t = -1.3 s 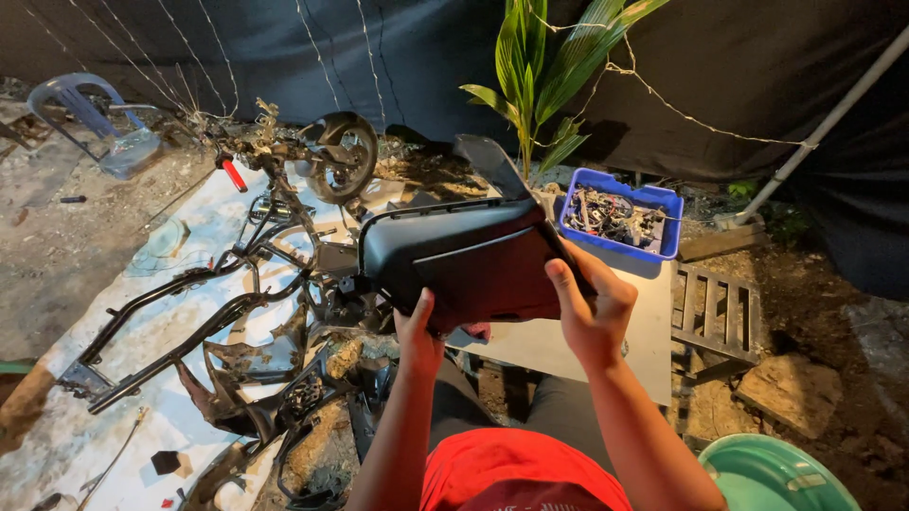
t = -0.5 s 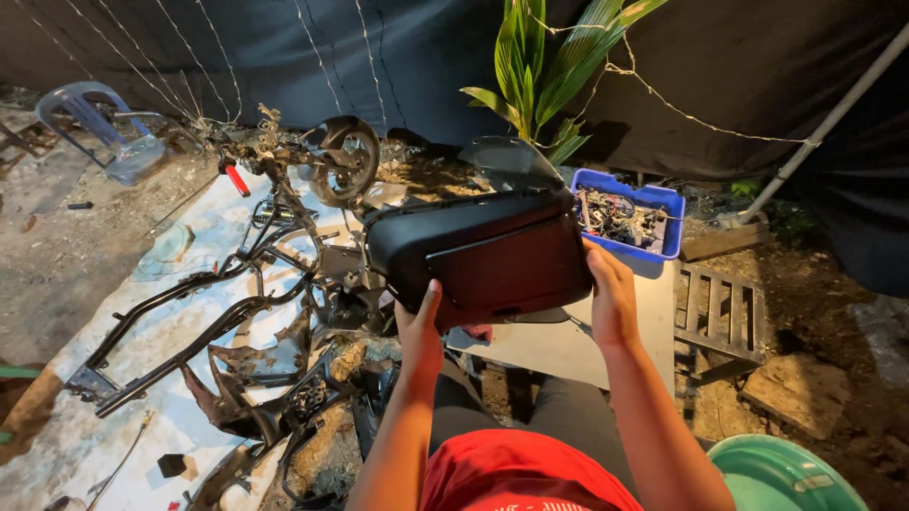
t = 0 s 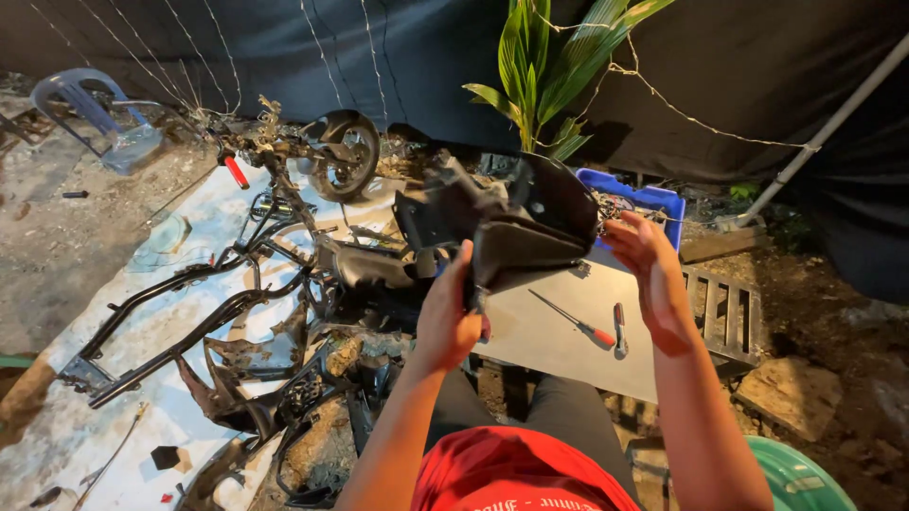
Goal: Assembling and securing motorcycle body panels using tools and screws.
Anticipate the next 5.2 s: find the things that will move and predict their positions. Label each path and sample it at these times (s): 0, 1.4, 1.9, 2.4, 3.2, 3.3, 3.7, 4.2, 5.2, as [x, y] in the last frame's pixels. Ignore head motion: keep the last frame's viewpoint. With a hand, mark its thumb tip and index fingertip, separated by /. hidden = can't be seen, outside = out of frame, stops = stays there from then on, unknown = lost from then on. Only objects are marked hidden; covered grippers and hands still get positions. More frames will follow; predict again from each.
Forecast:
large black plastic motorcycle body panel: [497, 227] [563, 247] [547, 270] [525, 281] [497, 272] [496, 266] [498, 268] [501, 275] [497, 290]
small black and metal latch: hidden hidden hidden hidden [589, 292] [589, 292] [602, 301] [606, 325] [608, 326]
left hand: [480, 296]/[460, 244] [498, 335]/[457, 328] [509, 342]/[513, 329] [507, 330]/[508, 319] [500, 310]/[501, 309] [501, 306]/[504, 305] [500, 307]/[500, 298] [503, 316]/[504, 318] [500, 334]/[501, 328]
right hand: [648, 227]/[620, 216] [641, 247]/[645, 236] [660, 268]/[670, 263] [611, 275]/[616, 255] [593, 316]/[604, 299] [593, 307]/[605, 286] [601, 307]/[601, 296] [616, 330]/[618, 316] [606, 332]/[615, 325]

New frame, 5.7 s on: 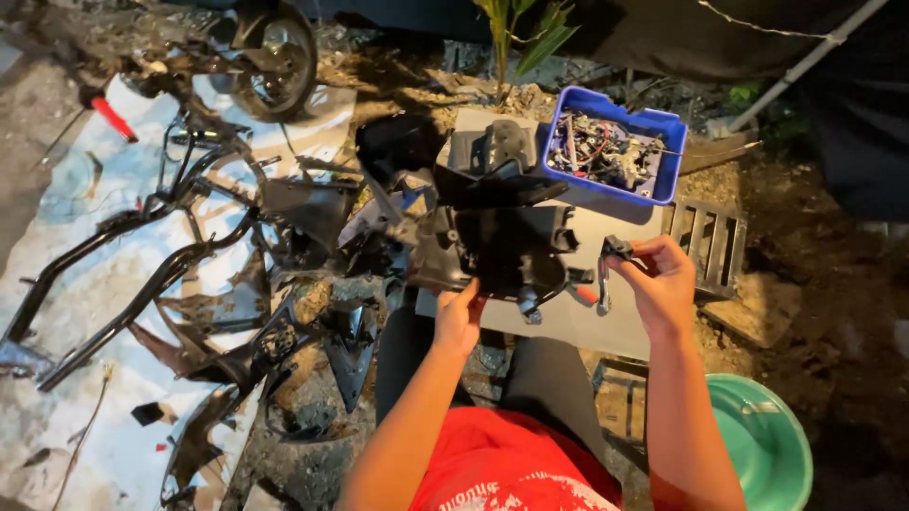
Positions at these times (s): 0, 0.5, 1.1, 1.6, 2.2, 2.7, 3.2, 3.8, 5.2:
large black plastic motorcycle body panel: [472, 230] [474, 228] [476, 221] [451, 240] [451, 231] [450, 228] [440, 228] [443, 229] [452, 229]
small black and metal latch: [616, 248] [539, 301] [519, 287] [592, 245] [575, 237] [567, 245] [574, 238] [570, 243] [570, 249]
left hand: [474, 281]/[481, 283] [481, 299]/[486, 301] [486, 295]/[473, 318] [462, 298]/[457, 293] [459, 287]/[455, 286] [461, 286]/[460, 275] [453, 291]/[449, 280] [457, 288]/[453, 279] [464, 284]/[460, 273]
right hand: [615, 261]/[635, 256] [546, 312]/[546, 299] [529, 308]/[529, 286] [600, 253]/[599, 232] [575, 240]/[575, 239] [564, 244]/[570, 242] [573, 243]/[575, 231] [575, 232]/[569, 229] [575, 235]/[573, 235]

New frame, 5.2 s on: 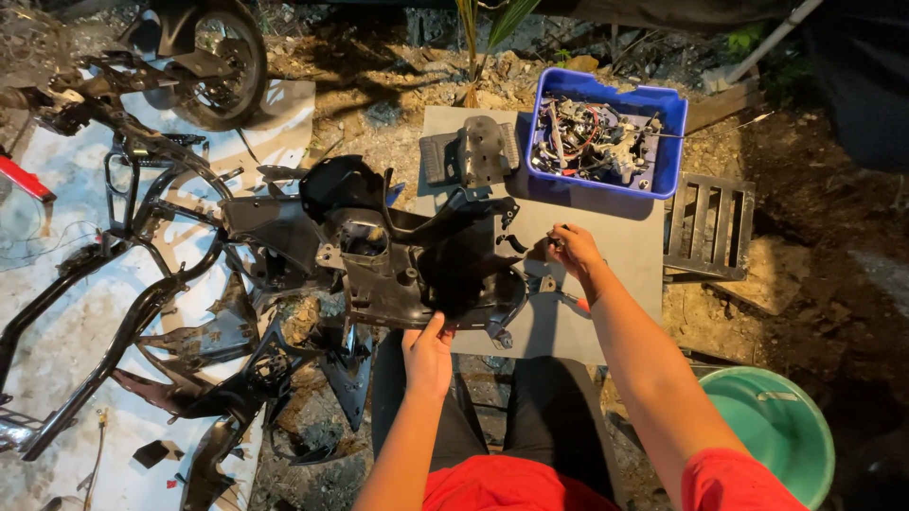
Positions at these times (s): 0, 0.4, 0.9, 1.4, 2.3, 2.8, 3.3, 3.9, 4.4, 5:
large black plastic motorcycle body panel: [415, 253] [416, 248] [422, 254] [432, 251] [430, 289] [421, 290] [416, 269] [408, 275] [397, 287] [399, 281]
small black and metal latch: [551, 243] [552, 234] [591, 241] [480, 324] [483, 345] [474, 370] [462, 386] [457, 387] [450, 407] [448, 402]
left hand: [435, 314]/[430, 300] [436, 313]/[432, 301] [434, 318]/[433, 309] [451, 328]/[450, 336] [455, 361]/[454, 369] [452, 369]/[457, 369] [449, 359]/[450, 351] [447, 365]/[443, 347] [443, 378]/[441, 366] [444, 375]/[437, 360]
right hand: [555, 227]/[553, 226] [555, 227]/[554, 219] [594, 251]/[608, 234] [502, 335]/[480, 318] [501, 351]/[490, 332] [483, 375]/[470, 358] [468, 384]/[457, 374] [461, 385]/[454, 374] [456, 402]/[451, 394] [456, 399]/[444, 388]

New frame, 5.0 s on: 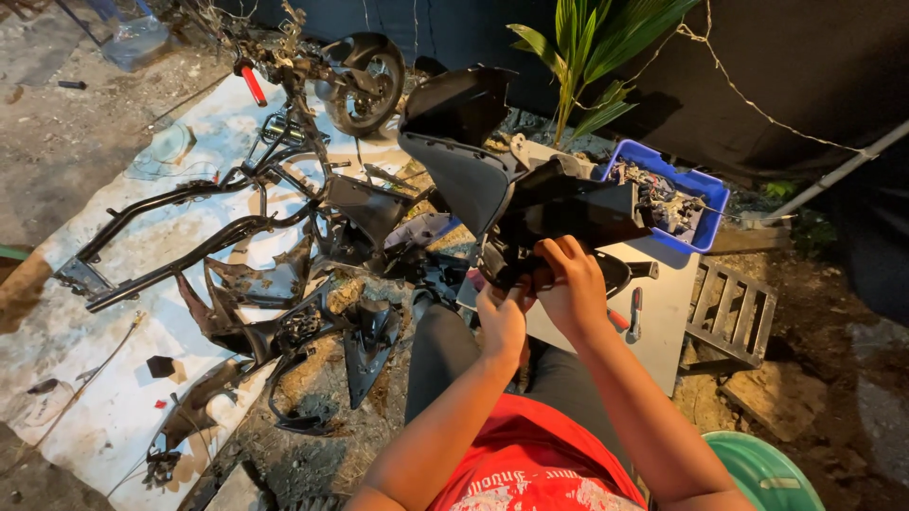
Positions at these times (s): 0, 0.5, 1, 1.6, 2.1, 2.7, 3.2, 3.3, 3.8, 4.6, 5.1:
large black plastic motorcycle body panel: [520, 193] [522, 184] [521, 183] [527, 184] [532, 202] [550, 205] [548, 212] [549, 212] [550, 212] [551, 216] [554, 220]
left hand: [522, 277]/[519, 266] [518, 275]/[520, 277] [518, 278]/[520, 276] [520, 276]/[522, 274] [524, 275]/[527, 284] [535, 278]/[538, 289] [533, 282]/[537, 288] [532, 282]/[534, 287] [529, 280]/[534, 281] [526, 281]/[529, 291] [531, 284]/[529, 287]
right hand: [539, 272]/[538, 253] [555, 268]/[541, 246] [546, 262]/[537, 248] [543, 264]/[538, 248] [560, 279]/[549, 261] [576, 285]/[559, 265] [560, 288]/[558, 269] [559, 288]/[557, 271] [558, 288]/[554, 271] [562, 290]/[561, 272] [582, 292]/[567, 282]

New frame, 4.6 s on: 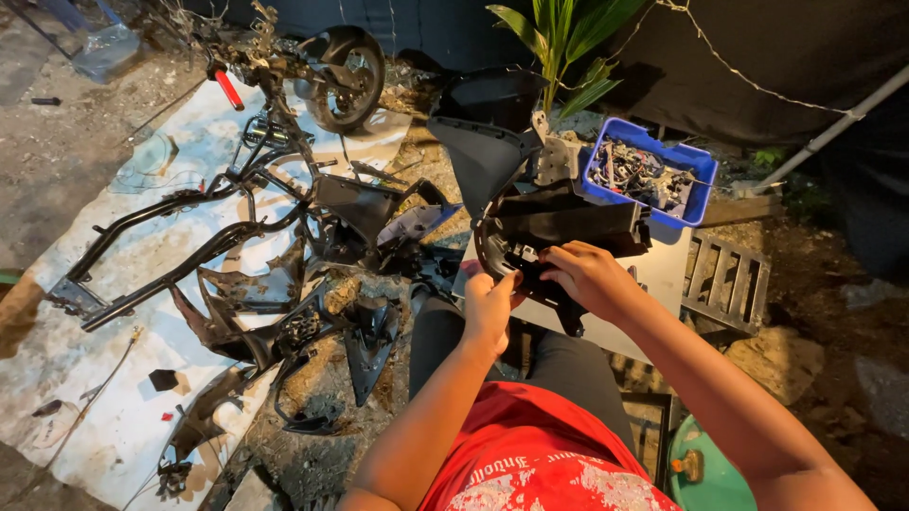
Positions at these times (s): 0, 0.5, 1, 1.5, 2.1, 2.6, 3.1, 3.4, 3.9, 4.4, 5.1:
large black plastic motorcycle body panel: [533, 203] [536, 208] [537, 191] [541, 170] [508, 175] [494, 179] [495, 213] [503, 226] [517, 225] [527, 233] [517, 226]
left hand: [513, 270]/[516, 281] [518, 273]/[516, 276] [519, 262]/[521, 269] [513, 264]/[516, 259] [527, 257]/[520, 245] [511, 239]/[501, 232] [493, 251]/[488, 249] [503, 266]/[503, 263] [515, 261]/[499, 258] [520, 256]/[490, 257] [527, 258]/[485, 249]
right hand: [548, 277]/[546, 259] [568, 278]/[553, 269] [598, 260]/[579, 238] [606, 273]/[590, 263] [578, 286]/[573, 284] [565, 279]/[559, 277] [551, 280]/[550, 281] [558, 290]/[560, 291] [562, 297]/[562, 297] [551, 309]/[555, 303] [544, 299]/[547, 295]

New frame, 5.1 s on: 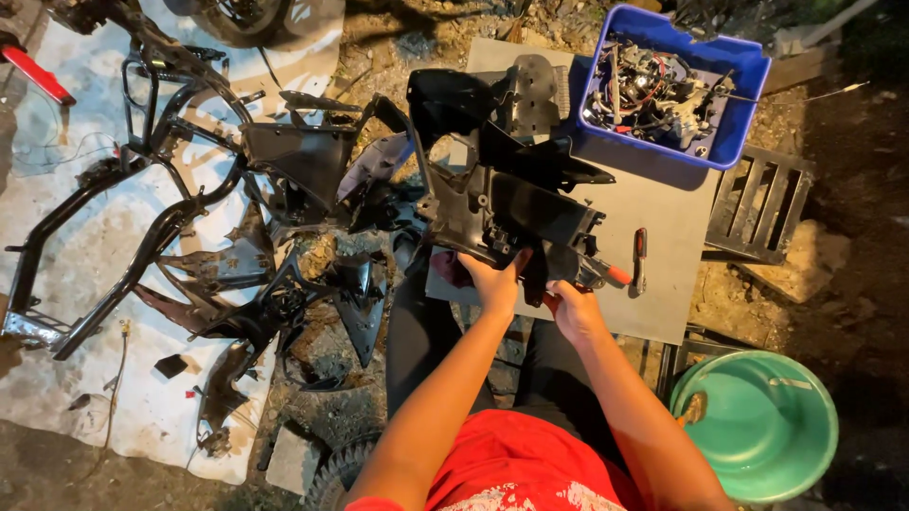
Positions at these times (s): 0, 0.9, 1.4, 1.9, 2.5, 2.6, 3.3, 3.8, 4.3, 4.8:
large black plastic motorcycle body panel: [508, 192] [512, 194] [501, 190] [474, 186] [496, 179] [495, 180] [519, 223] [505, 250] [523, 283] [611, 340]
small black and metal latch: hidden hidden hidden hidden hidden hidden [501, 284] [495, 311] hidden hidden
left hand: [526, 248]/[470, 232] [506, 251]/[482, 238] [506, 250]/[486, 231] [491, 256]/[483, 243] [514, 282]/[500, 261] [512, 290]/[499, 267] [511, 316]/[514, 311] [510, 342]/[511, 327] [522, 354]/[528, 349] [580, 408]/[582, 407]
right hand: [552, 283]/[556, 277] [552, 285]/[556, 275] [556, 288]/[563, 285] [558, 296]/[565, 296] [583, 318]/[581, 303] [585, 317]/[584, 308] [604, 330]/[599, 315] [627, 371]/[647, 334] [557, 399]/[557, 359] [600, 443]/[601, 405]

